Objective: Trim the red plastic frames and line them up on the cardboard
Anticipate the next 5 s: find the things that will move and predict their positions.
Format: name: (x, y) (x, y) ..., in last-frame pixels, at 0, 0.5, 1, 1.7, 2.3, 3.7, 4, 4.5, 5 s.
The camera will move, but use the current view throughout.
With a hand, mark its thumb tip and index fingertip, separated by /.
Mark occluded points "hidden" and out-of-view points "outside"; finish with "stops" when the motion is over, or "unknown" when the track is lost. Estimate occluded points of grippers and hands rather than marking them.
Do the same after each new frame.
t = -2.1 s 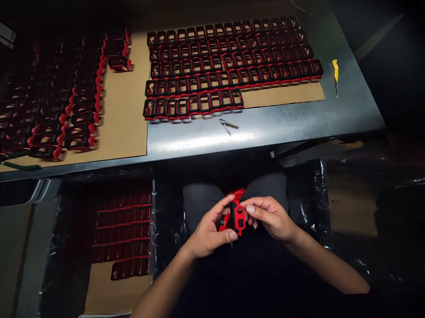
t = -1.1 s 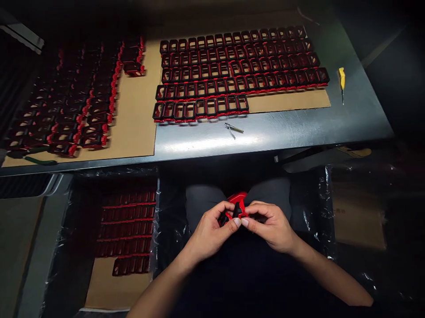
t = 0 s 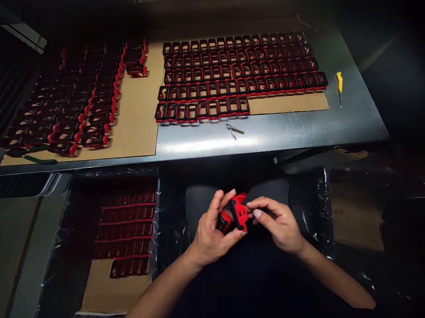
red and black plastic frame: (224, 221) (226, 220) (228, 219) (229, 224) (230, 221) (228, 216) (223, 231) (227, 212) (228, 220)
left hand: (243, 230)/(220, 190) (242, 227)/(219, 190) (240, 224)/(223, 196) (244, 232)/(225, 192) (239, 223)/(227, 207) (240, 226)/(235, 198) (224, 214)/(239, 201) (232, 219)/(233, 199) (242, 222)/(231, 197)
right hand: (254, 211)/(246, 207) (247, 221)/(238, 204) (240, 228)/(237, 206) (234, 221)/(238, 212) (245, 224)/(237, 213) (246, 216)/(240, 201) (247, 214)/(238, 199) (244, 216)/(238, 205) (237, 224)/(236, 203)

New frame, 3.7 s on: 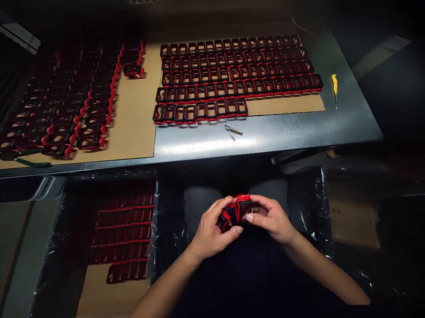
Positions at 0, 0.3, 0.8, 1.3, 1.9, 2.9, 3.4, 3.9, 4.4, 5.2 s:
red and black plastic frame: (243, 208) (236, 212) (241, 210) (241, 212) (235, 213) (220, 222) (243, 229) (242, 227) (239, 230) (221, 233)
red and black plastic frame: (228, 217) (223, 233) (226, 214) (228, 221) (227, 225) (208, 231) (229, 236) (228, 234) (226, 236) (207, 239)
metal nail clipper: (232, 132) (232, 132) (232, 132) (232, 132) (232, 132) (243, 168) (257, 237) (255, 236) (253, 240) (244, 137)
left hand: (240, 227)/(235, 199) (224, 215)/(238, 202) (232, 221)/(232, 200) (242, 223)/(230, 198) (242, 225)/(229, 193) (227, 242)/(218, 202) (240, 241)/(239, 210) (239, 240)/(238, 210) (238, 238)/(237, 212) (229, 252)/(209, 218)
right hand: (246, 217)/(239, 202) (247, 215)/(237, 200) (244, 217)/(238, 206) (237, 225)/(235, 204) (240, 209)/(233, 209) (246, 172)/(244, 164) (257, 244)/(250, 245) (254, 245)/(249, 246) (254, 251)/(245, 250) (241, 209)/(234, 200)

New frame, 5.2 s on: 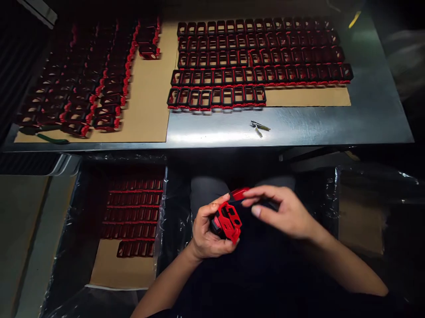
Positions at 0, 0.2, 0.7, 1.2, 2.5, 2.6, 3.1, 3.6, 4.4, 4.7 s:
red and black plastic frame: (230, 221) (235, 224) (233, 223) (236, 217) (243, 207) (244, 206) (237, 208) (104, 257) (113, 250) (113, 250)
red and black plastic frame: (216, 225) (226, 225) (223, 226) (223, 222) (230, 213) (231, 213) (216, 216) (225, 207) (238, 192) (248, 201)
left hand: (237, 240)/(219, 206) (244, 235)/(232, 207) (242, 236)/(224, 207) (244, 229)/(227, 199) (251, 224)/(237, 193) (252, 227)/(237, 192) (227, 229)/(227, 207) (100, 250)/(96, 252) (234, 189)/(242, 178) (240, 214)/(251, 179)
right hand: (252, 200)/(244, 191) (243, 223)/(234, 215) (245, 226)/(229, 215) (247, 226)/(235, 216) (250, 220)/(243, 207) (250, 218)/(243, 204) (232, 215)/(226, 206) (218, 211)/(218, 202) (238, 207)/(240, 186) (248, 215)/(247, 193)

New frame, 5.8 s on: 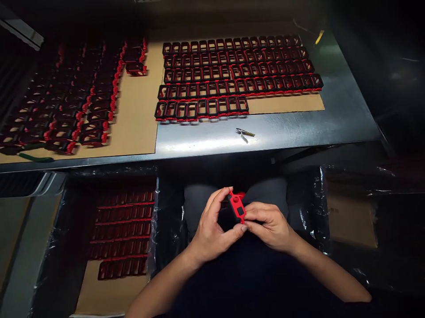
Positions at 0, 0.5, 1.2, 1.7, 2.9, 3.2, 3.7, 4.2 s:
red and black plastic frame: (236, 208) (238, 210) (236, 214) (233, 213) (216, 213) (215, 226) (225, 235) (230, 230)
left hand: (242, 224)/(231, 189) (238, 222)/(225, 190) (238, 223)/(219, 214) (246, 234)/(206, 192) (214, 218)/(221, 207) (198, 232)/(216, 217) (213, 256)/(225, 218) (234, 245)/(222, 215)
right hand: (242, 223)/(237, 226) (247, 218)/(240, 208) (241, 219)/(230, 210) (240, 217)/(227, 217) unknown

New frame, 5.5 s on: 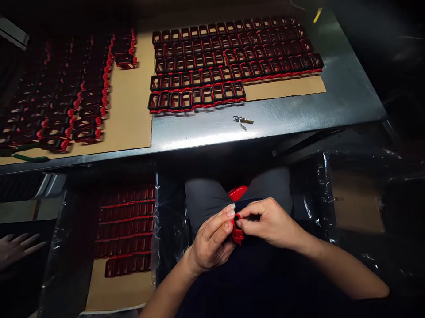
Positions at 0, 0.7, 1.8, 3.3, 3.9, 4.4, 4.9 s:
red and black plastic frame: (236, 230) (228, 221) (217, 224) (228, 239) (192, 241) (192, 248) hidden
metal nail clipper: (242, 121) (242, 121) (244, 208) (247, 243) (250, 136) (241, 108) (241, 108)
left hand: (234, 235)/(233, 227) (238, 236)/(218, 202) (224, 238)/(206, 206) (237, 257)/(218, 224) (198, 275)/(185, 220) (201, 282)/(184, 225) unknown
right hand: (237, 223)/(232, 229) (239, 227)/(229, 226) (247, 204)/(240, 195) (247, 255)/(240, 254) (245, 146)/(249, 136) (256, 131)/(256, 126) (236, 195)/(237, 193)

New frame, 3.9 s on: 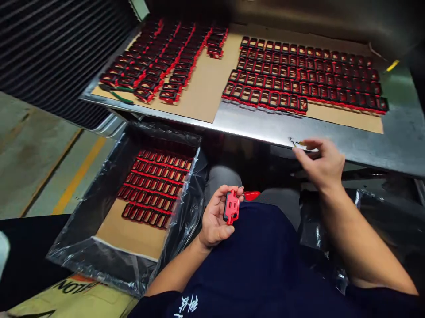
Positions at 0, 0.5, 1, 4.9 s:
metal nail clipper: (297, 145) (295, 120) stops
right hand: (294, 150)/(299, 144) (308, 141)/(308, 138) (253, 195)/(252, 195) (208, 179)/(212, 180)

